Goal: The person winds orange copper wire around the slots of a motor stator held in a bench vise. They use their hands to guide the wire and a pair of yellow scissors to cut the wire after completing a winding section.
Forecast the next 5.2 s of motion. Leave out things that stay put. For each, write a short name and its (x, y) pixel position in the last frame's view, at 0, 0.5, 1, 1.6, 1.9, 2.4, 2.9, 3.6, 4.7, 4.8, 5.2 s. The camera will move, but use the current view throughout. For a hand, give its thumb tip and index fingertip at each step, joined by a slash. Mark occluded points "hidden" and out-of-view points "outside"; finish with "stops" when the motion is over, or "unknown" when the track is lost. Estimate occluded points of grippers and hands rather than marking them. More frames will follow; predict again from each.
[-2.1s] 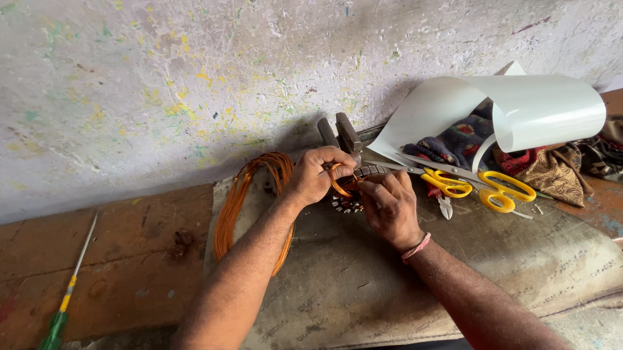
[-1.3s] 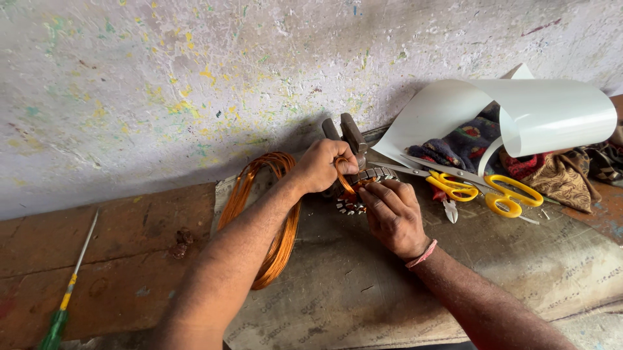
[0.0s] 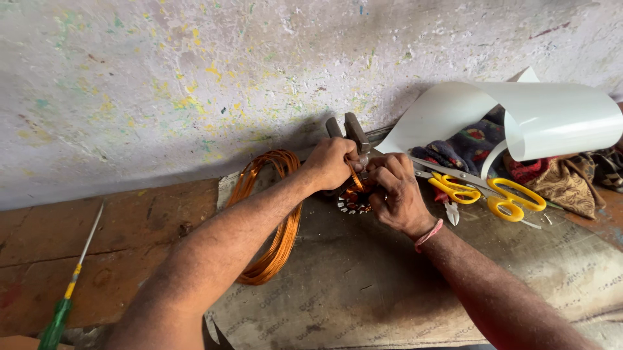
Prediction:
round slotted motor stator: (362, 194) (350, 196) (365, 192) (366, 190) (366, 190) (366, 190) (370, 185) (371, 182) (360, 192) stops
small copper wire winding: (355, 179) (359, 178) (379, 172) (370, 177) (369, 180) (367, 178) (372, 181) (368, 183) (364, 185) (364, 185) (365, 198)
left hand: (359, 165)/(352, 166) (352, 165)/(354, 160) (369, 161)/(371, 160) (366, 163)/(371, 165) (367, 163)/(372, 164) (367, 153)/(373, 147) (379, 183)/(361, 145) (383, 183)/(362, 167) (324, 174)/(301, 143) (303, 158)/(307, 180) (355, 238)/(362, 198)
right hand: (381, 196)/(370, 180) (346, 183)/(370, 167) (388, 187)/(395, 176) (378, 182)/(382, 180) (380, 184)/(382, 183) (375, 201)/(373, 193) (374, 217)/(371, 208) (366, 207)/(371, 208) (358, 230)/(367, 193) (363, 231)/(370, 194) (368, 231)/(374, 205)

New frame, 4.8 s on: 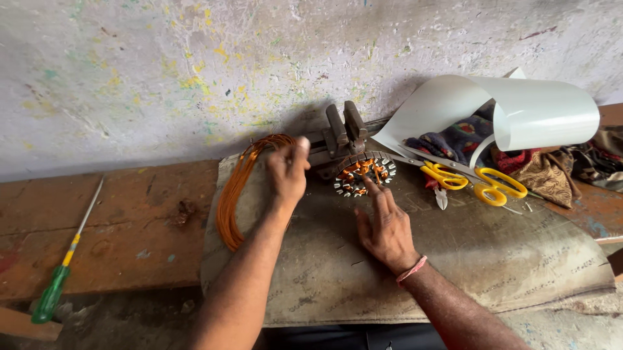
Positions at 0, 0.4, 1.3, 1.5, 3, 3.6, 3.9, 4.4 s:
small copper wire winding: (365, 167) (364, 180) (367, 175) (364, 171) (364, 160) (368, 156) stops
left hand: (306, 139)/(308, 162) (352, 220)/(361, 182) (369, 186)/(369, 183) (365, 188)/(367, 182) (356, 166)/(357, 159) (362, 151)/(360, 151) stops
right hand: (361, 212)/(369, 176) (366, 212)/(373, 186) (377, 202)/(377, 180) (386, 165)/(362, 151) (365, 167)/(380, 156) (367, 167)/(381, 152) stops

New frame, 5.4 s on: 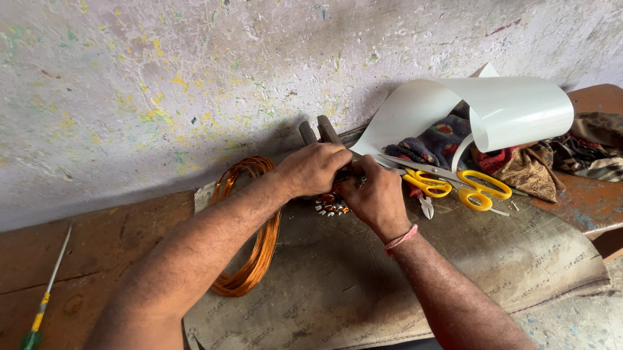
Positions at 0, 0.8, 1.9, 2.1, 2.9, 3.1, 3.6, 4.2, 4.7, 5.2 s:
round slotted motor stator: (336, 198) (342, 192) stops
small copper wire winding: (346, 173) (343, 180) (341, 185) (341, 184) (339, 183) (339, 184) (340, 184) stops
left hand: (335, 166)/(339, 165) (336, 166)/(336, 172) (342, 167)/(345, 171) (337, 168)/(342, 168) (347, 171)/(344, 172) (343, 167)/(339, 170) (345, 166)/(339, 168) (341, 188)/(335, 166) stops
right hand: (350, 181)/(356, 171) (355, 180)/(366, 169) (357, 182)/(363, 169) (355, 181)/(362, 169) (354, 181)/(361, 169) (354, 181)/(360, 170) (357, 179)/(360, 166) (349, 163)/(362, 167) (351, 157)/(347, 153) (350, 192)/(353, 173)

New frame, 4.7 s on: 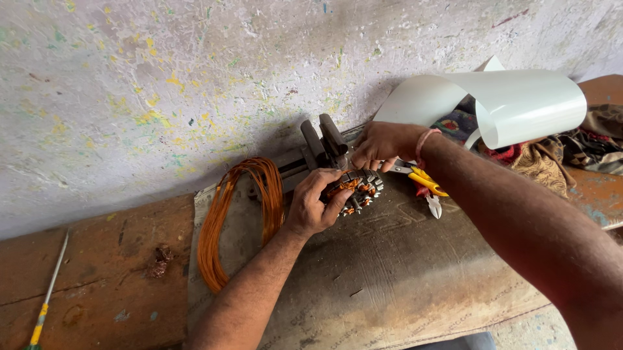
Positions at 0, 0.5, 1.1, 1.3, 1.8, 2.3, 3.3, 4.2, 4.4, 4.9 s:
round slotted motor stator: (354, 192) (351, 194) (350, 195) (350, 196) (349, 195) (363, 187) stops
left hand: (349, 191)/(339, 177) (346, 193)/(342, 168) (344, 186)/(342, 169) (344, 191)/(344, 167) (339, 186)/(338, 169) (359, 194)/(352, 181) (355, 183)/(353, 180) (361, 178)/(355, 164) stops
right hand: (356, 159)/(351, 155) (357, 197)/(361, 178) (351, 192)/(348, 180) (358, 192)/(347, 182) (360, 194)/(346, 182) (380, 165)/(372, 161) (378, 165)/(367, 165) (378, 167)/(370, 166) (379, 167)/(370, 168) (380, 166)/(374, 171)

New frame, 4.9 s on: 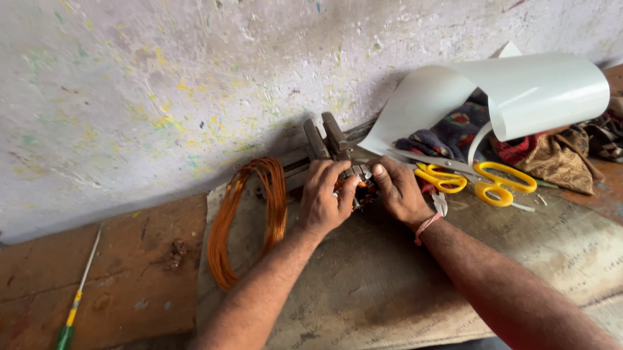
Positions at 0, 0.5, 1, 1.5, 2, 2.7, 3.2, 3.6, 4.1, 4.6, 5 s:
round slotted motor stator: (361, 186) (358, 186) (352, 192) (343, 194) (342, 193) (339, 193) (339, 195) (346, 195) (350, 189) stops
left hand: (355, 178)/(347, 165) (355, 180)/(338, 169) (333, 177)/(339, 169) (333, 180)/(336, 171) (333, 179)/(335, 171) (315, 175)/(327, 171) (332, 182)/(328, 173) (332, 181)/(329, 175) (317, 182)/(306, 144) (339, 168)/(314, 134) (333, 170)/(317, 137)
right hand: (373, 166)/(371, 171) (374, 166)/(368, 173) (352, 187)/(361, 165) (350, 190)/(345, 180) (345, 191)/(346, 176) (347, 196)/(335, 170) (342, 194)/(334, 166) (345, 194)/(344, 175) (394, 130)/(367, 132) (383, 144)/(350, 148) (359, 150)/(344, 146)

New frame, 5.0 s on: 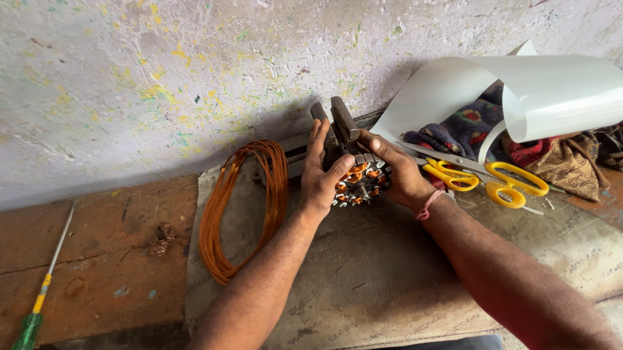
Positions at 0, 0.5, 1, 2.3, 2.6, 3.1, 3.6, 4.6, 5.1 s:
round slotted motor stator: (360, 181) (359, 182) (361, 183) (366, 179) (357, 184) (357, 183) (354, 182) (369, 220) (369, 220)
long thin copper wire loop: hidden hidden hidden hidden hidden (248, 212) (226, 203) (344, 280) (339, 278)
left hand: (347, 159)/(327, 122) (333, 163)/(325, 130) (350, 167)/(327, 129) (352, 163)/(320, 123) (248, 141)/(239, 130) (234, 161)/(232, 158) (194, 125)/(198, 117) (351, 195)/(372, 181) (345, 196)/(378, 166)
right hand: (374, 139)/(354, 134) (396, 127)/(357, 137) (373, 145)/(354, 142) (393, 142)/(363, 137) (402, 135)/(371, 143) (394, 136)/(368, 148) (393, 138)/(370, 146) (373, 173)/(380, 173) (372, 183)/(395, 177)

